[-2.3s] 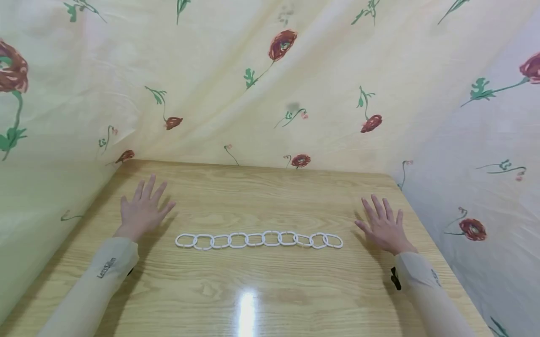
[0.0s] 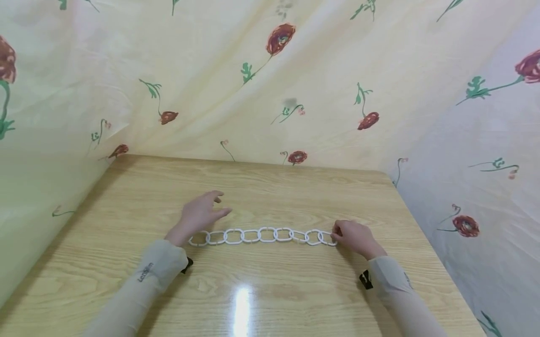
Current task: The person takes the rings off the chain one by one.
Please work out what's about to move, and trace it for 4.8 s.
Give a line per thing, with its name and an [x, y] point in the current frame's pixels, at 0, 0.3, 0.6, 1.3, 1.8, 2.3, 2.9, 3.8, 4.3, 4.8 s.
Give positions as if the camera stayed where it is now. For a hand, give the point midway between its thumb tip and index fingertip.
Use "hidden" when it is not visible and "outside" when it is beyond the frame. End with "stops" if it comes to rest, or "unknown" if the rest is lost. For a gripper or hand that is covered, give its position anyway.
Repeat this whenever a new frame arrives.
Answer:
white plastic ring chain: [251, 236] [251, 236] [251, 236] [251, 236] [249, 235] [256, 235] [257, 235] [251, 237] [236, 234] [257, 234]
white plastic oval ring: [328, 239] [329, 239] [329, 238] [331, 234] [331, 234] [330, 231] [329, 229] [321, 214] [307, 209] [290, 212]
white plastic oval ring: [314, 237] [314, 237] [314, 237] [314, 237] [314, 237] [315, 235] [315, 235] [305, 218] [291, 211] [278, 212]
left hand: [235, 202] [246, 205] [259, 209] [294, 223] [308, 230] [316, 233] [320, 238] [307, 221] [296, 212] [284, 211]
right hand: [342, 237] [343, 236] [344, 234] [346, 231] [347, 230] [345, 229] [346, 226] [339, 212] [323, 209] [305, 213]

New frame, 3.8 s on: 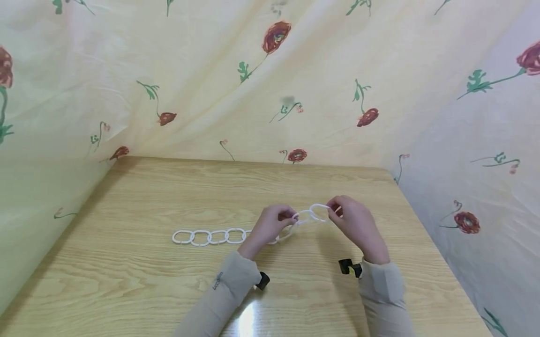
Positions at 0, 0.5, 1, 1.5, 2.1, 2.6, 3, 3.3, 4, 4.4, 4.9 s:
white plastic ring chain: [243, 236] [230, 234] [252, 233] [251, 233] [252, 234] stops
white plastic oval ring: [320, 213] [306, 208] [289, 211] [279, 215] [273, 212] [271, 206] [269, 206] [270, 205] [272, 203] [273, 203] [282, 200]
white plastic oval ring: [305, 216] [291, 209] [277, 211] [271, 214] [266, 213] [265, 211] stops
left hand: [306, 220] [295, 211] [283, 210] [279, 213] [273, 213] stops
right hand: [338, 210] [322, 208] [304, 212] [295, 217] [287, 216] [285, 210] [284, 209] [285, 209] [287, 207] [288, 207] [297, 204]

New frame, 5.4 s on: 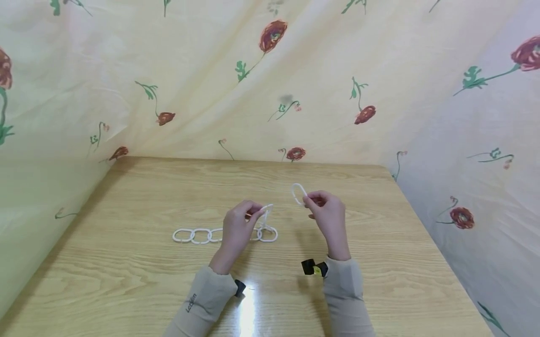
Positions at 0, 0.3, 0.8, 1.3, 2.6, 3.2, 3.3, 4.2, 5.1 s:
white plastic oval ring: [300, 195] [303, 195] [307, 198] [307, 200] [301, 211] [301, 212] [301, 212] [299, 213] hidden
right hand: [313, 197] [317, 197] [323, 198] [323, 199] [318, 209] [318, 212] [319, 212] [300, 206] [281, 207]

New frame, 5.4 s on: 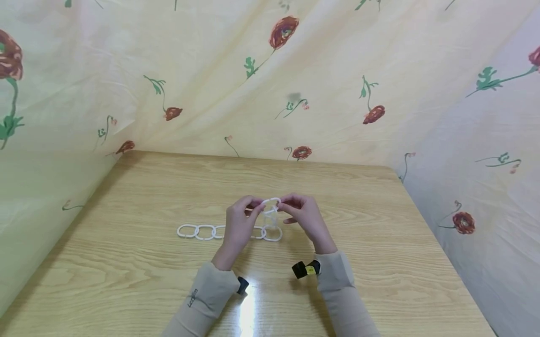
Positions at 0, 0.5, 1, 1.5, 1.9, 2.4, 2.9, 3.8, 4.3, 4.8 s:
white plastic ring chain: [257, 232] [256, 232] [256, 233] [256, 234] [255, 234] [256, 233] [257, 233] [255, 230] [251, 231] [248, 226]
white plastic oval ring: [271, 205] [271, 203] [273, 202] [271, 203] [271, 202] [270, 204] [273, 199] [282, 192] [285, 191] [287, 191]
left hand: [273, 204] [273, 203] [274, 203] [280, 204] [280, 205] [284, 209] [286, 215] [283, 212] [279, 208] [275, 204]
right hand: [287, 204] [286, 200] [287, 199] [287, 200] [288, 200] [286, 200] [289, 197] [299, 190] stops

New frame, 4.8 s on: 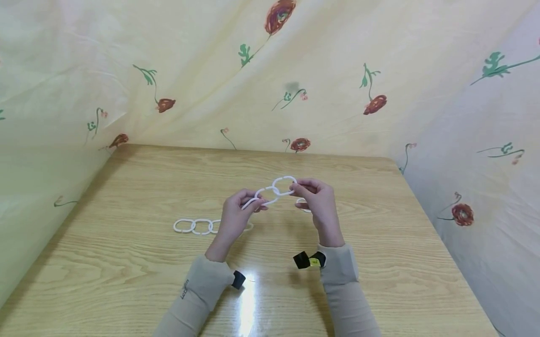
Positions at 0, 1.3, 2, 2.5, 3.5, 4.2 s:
white plastic oval ring: [284, 185] [279, 198] [275, 201] stops
right hand: [301, 184] [293, 188] [287, 191] [284, 193] [281, 193] [286, 191]

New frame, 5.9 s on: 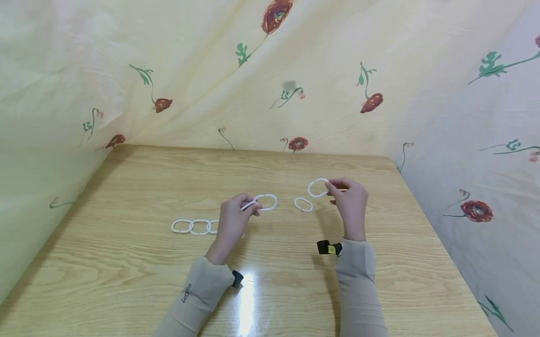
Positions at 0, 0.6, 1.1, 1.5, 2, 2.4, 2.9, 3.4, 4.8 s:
white plastic ring chain: [240, 220] [240, 220] [240, 220] [240, 220] [239, 220] [239, 220] [239, 219] [237, 218] [240, 237]
white plastic oval ring: [319, 188] [325, 196] [326, 203] [325, 206] stops
right hand: [335, 182] [342, 193] [343, 201] [342, 205] [340, 206] [340, 202] [308, 198] [280, 205] [278, 212]

